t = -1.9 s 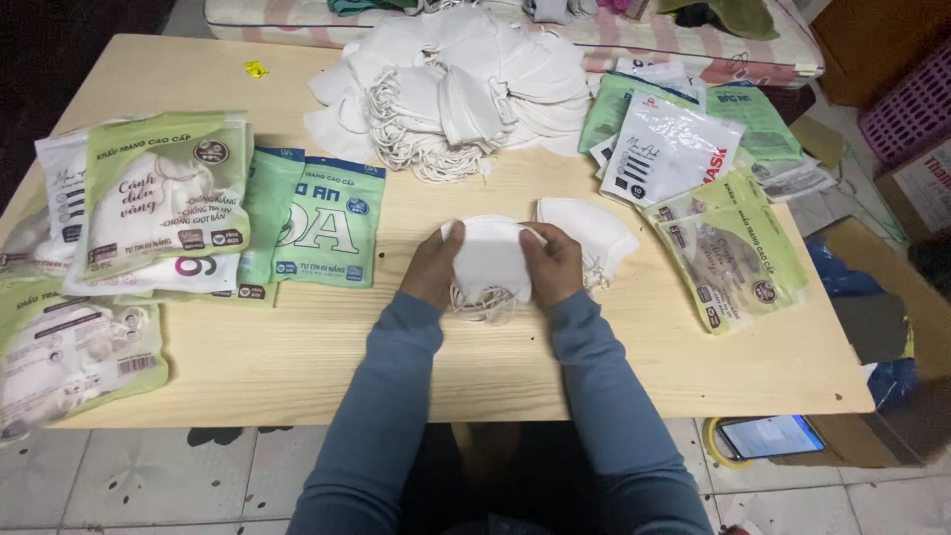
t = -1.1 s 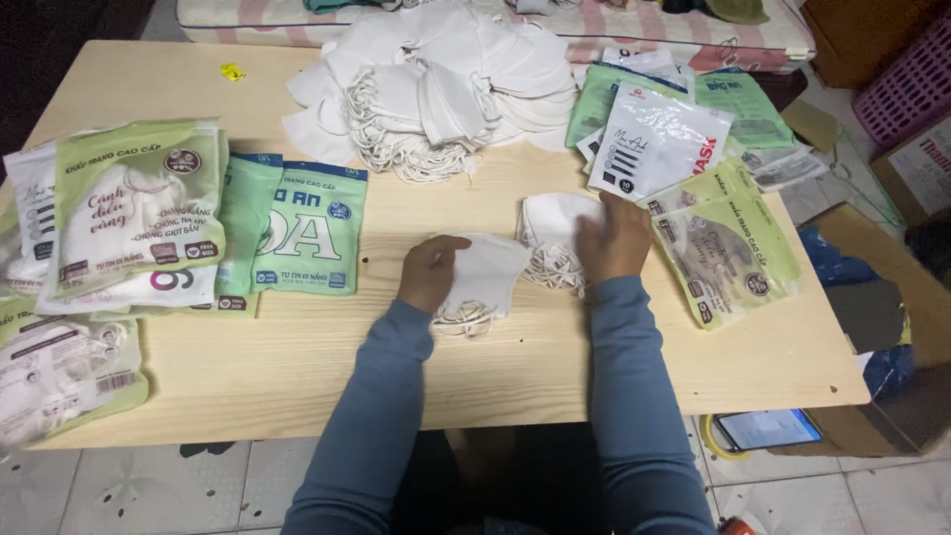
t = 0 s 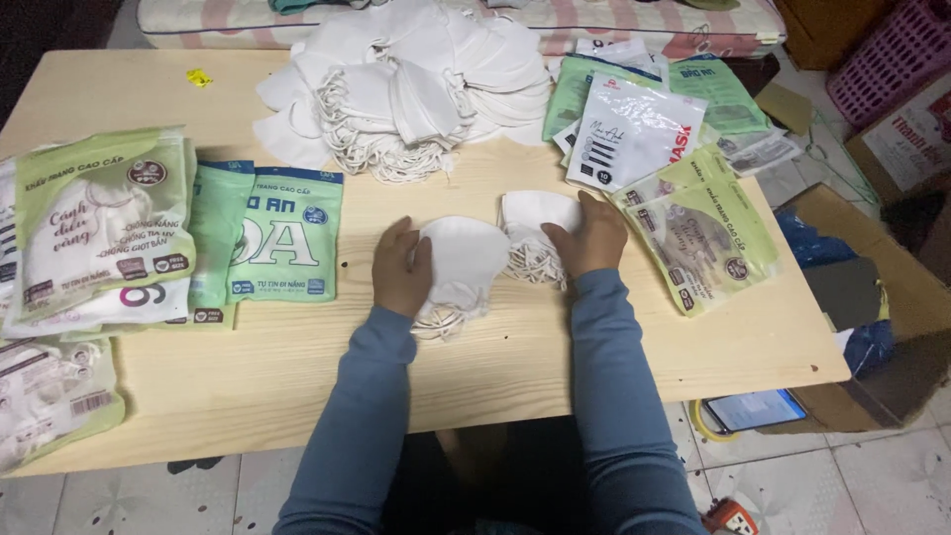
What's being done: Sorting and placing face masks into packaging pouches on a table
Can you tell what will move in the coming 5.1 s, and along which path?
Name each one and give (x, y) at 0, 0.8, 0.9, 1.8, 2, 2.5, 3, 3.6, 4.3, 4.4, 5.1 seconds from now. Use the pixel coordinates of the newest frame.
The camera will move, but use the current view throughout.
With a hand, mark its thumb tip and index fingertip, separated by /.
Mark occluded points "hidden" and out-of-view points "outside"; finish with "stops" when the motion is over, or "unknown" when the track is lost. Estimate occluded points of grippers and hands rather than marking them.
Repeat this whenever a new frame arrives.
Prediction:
white folded face mask: (541, 214) (474, 250) (473, 253) hidden hidden hidden hidden hidden hidden hidden hidden
white folded face mask: hidden hidden hidden (540, 215) (551, 199) (462, 254) hidden hidden hidden hidden hidden
left hand: (423, 239)/(421, 234) (425, 232)/(438, 223) (431, 233)/(443, 227) (432, 242)/(437, 241) (425, 241)/(433, 238) stops
right hand: (547, 226)/(581, 192) (511, 227)/(519, 220) (502, 231)/(510, 224) (554, 226)/(575, 208) (578, 197)/(595, 200) (481, 245)/(494, 236) (544, 226)/(591, 194) (549, 225)/(580, 203) (495, 232)/(502, 227) (481, 236)/(485, 232) (810, 359)/(813, 353)

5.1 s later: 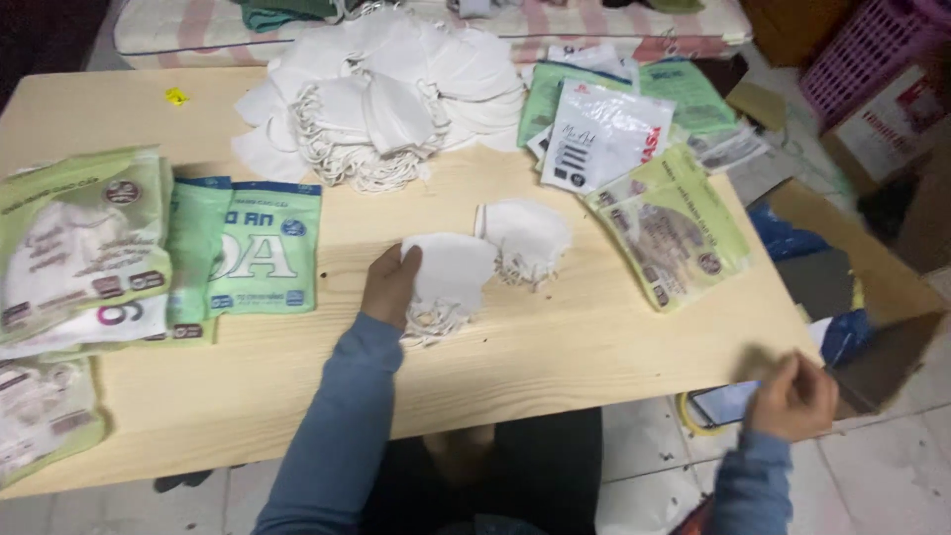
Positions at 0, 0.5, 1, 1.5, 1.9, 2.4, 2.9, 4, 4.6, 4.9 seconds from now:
stack of white face masks: (447, 282) (424, 288) (434, 294) (439, 293) (450, 293) (456, 290) (459, 296) (443, 296) stops
left hand: (416, 249)/(427, 245) (398, 254)/(405, 254) (411, 262)/(415, 257) (415, 261)/(419, 256) (424, 262)/(430, 260) (433, 260)/(437, 254) (434, 266)/(438, 261) (422, 268)/(425, 259) stops
right hand: (796, 357)/(799, 351) (747, 408)/(779, 394) (757, 398)/(790, 398) (768, 395)/(785, 396) (747, 370)/(749, 351) (521, 251)/(538, 229) (771, 425)/(775, 415) (766, 404)/(772, 432) (759, 409)/(774, 429) (776, 409)/(774, 426)

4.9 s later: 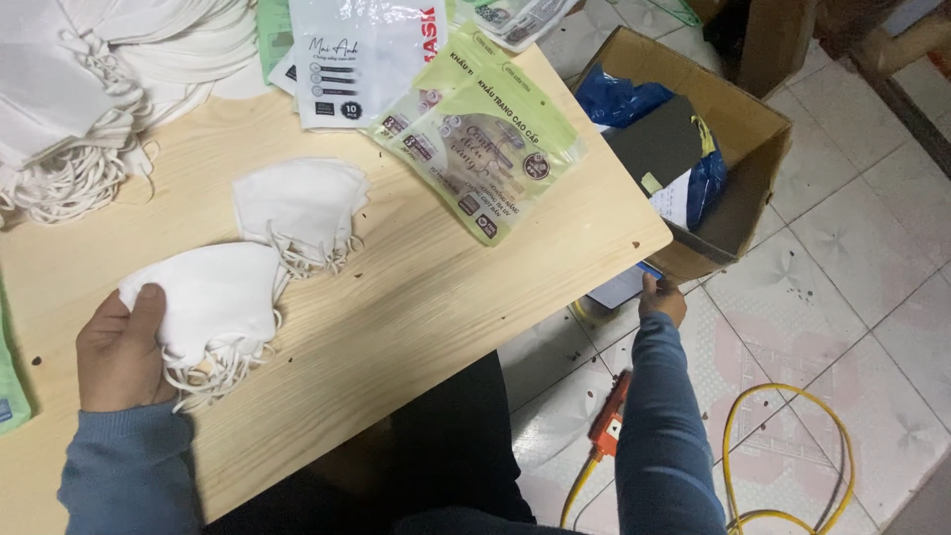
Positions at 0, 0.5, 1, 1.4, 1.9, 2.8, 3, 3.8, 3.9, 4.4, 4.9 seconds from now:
stack of white face masks: (210, 309) (210, 311) (205, 314) (208, 313) (209, 310) (215, 308) (224, 299) (236, 290) (228, 298) (215, 312) (219, 299)
white folded face mask: hidden hidden hidden hidden hidden hidden hidden (300, 183) (297, 188) (209, 281) hidden
left hand: (156, 287)/(162, 275) (152, 289)/(160, 275) (148, 291)/(155, 279) (153, 289)/(159, 277) (152, 288)/(162, 277) (161, 286)/(168, 274) (163, 278)/(168, 274) (175, 276)/(179, 263) (174, 282)/(178, 268) (130, 287)/(146, 267) (142, 285)/(154, 265)
right hand: (646, 271)/(650, 286) (617, 287)/(642, 294) (620, 281)/(640, 298) (621, 293)/(637, 301) (644, 282)/(654, 289) (668, 290)/(666, 294) (663, 284)/(659, 285) (309, 190)/(331, 142) (314, 187)/(321, 151) (227, 250)/(229, 231) (284, 186)/(287, 181)

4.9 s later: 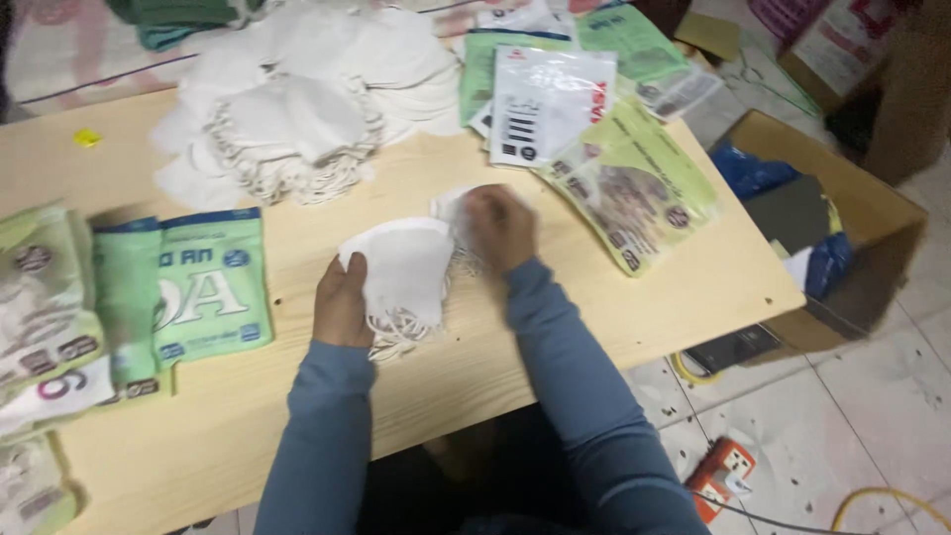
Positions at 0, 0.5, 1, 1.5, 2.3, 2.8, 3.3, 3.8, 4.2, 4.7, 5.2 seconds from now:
white folded face mask: hidden hidden hidden hidden hidden (478, 212) (476, 209) (420, 261) (420, 265) (418, 267) (448, 228)
left hand: (359, 254)/(365, 242) (371, 257)/(371, 243) (382, 269)/(388, 248) (383, 249)/(386, 247) (368, 258)/(372, 247) (371, 258)/(378, 246) (365, 256)/(376, 246) (361, 254)/(379, 244) (373, 253)/(386, 247) (368, 252)/(384, 250) (351, 256)/(369, 253)
right hand: (469, 198)/(469, 195) (475, 215)/(502, 174) (495, 197)/(502, 193) (420, 259)/(422, 227) (490, 218)/(502, 207) (494, 217)/(507, 189) (497, 186)/(505, 168) (434, 237)/(439, 207) (429, 247)/(433, 220) (428, 253)/(437, 232) (461, 217)/(477, 203)

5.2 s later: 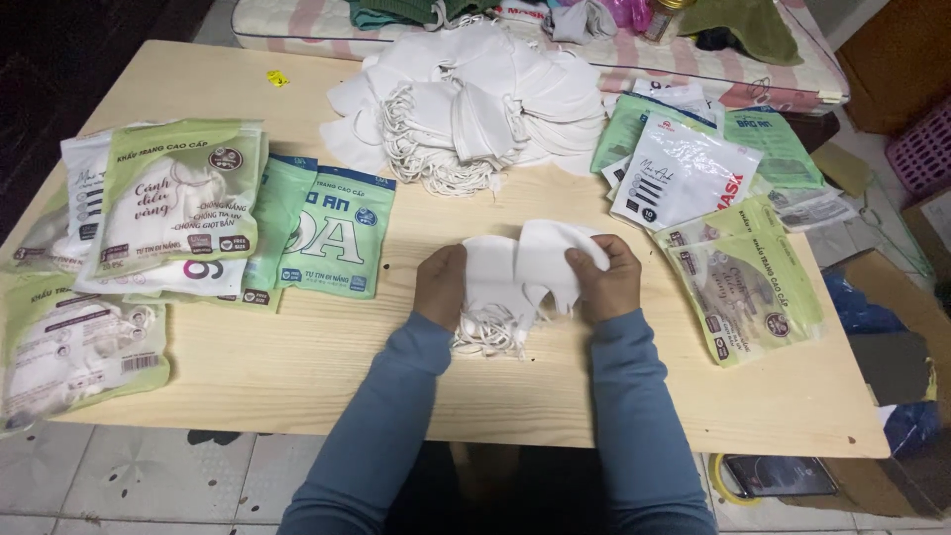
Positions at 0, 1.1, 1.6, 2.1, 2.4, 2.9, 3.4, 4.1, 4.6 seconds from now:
stack of white face masks: (492, 291) (512, 293) (510, 297) (500, 299) (502, 295) (502, 289) (487, 289) (500, 283) (495, 285)
white folded face mask: hidden hidden hidden hidden hidden (566, 241) (556, 237) (506, 265) hidden
left hand: (459, 250)/(474, 254) (482, 261)/(471, 221) (489, 270)/(502, 258) (489, 245)/(496, 251) (488, 252)/(493, 252) (477, 251)/(479, 246) (453, 255)/(461, 247) (469, 246)/(481, 247) (460, 252)/(470, 246)
right hand: (569, 251)/(588, 244) (581, 259)/(615, 230) (585, 259)/(590, 254) (563, 259)/(566, 250) (537, 263)/(536, 255) (580, 266)/(585, 258) (581, 237)/(584, 233) (554, 246)/(546, 237) (578, 258)/(578, 255)

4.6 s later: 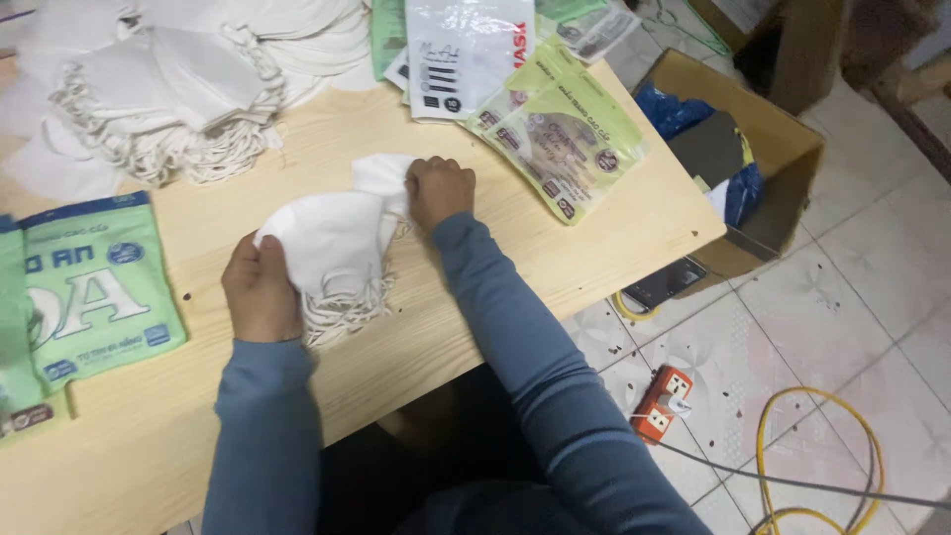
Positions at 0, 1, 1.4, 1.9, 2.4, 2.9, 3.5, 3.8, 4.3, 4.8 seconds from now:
stack of white face masks: (331, 256) (337, 263) (341, 254) (347, 247) (345, 248) (261, 222) (323, 240) (311, 245) (315, 248) (334, 249)
second stack of white face masks: (383, 177) (383, 177) (383, 177) (423, 144) (383, 207) (346, 264) (389, 174) (387, 182) (412, 200) (416, 204)
left hand: (269, 241)/(279, 229) (296, 237)/(298, 226) (295, 238)/(296, 227) (302, 228)/(305, 220) (317, 233)/(308, 218) (241, 234)/(236, 216) (286, 228)/(282, 210) (269, 234)/(267, 214) (269, 234)/(266, 224) (294, 229)/(297, 213)
right hand: (413, 183)/(412, 179) (357, 206)/(361, 199) (421, 189)/(436, 161) (450, 139)/(459, 126) (358, 214)/(371, 168) (332, 259)/(353, 184) (390, 171)/(419, 108) (392, 176)/(405, 132) (419, 187)/(428, 151) (425, 184)/(439, 153)

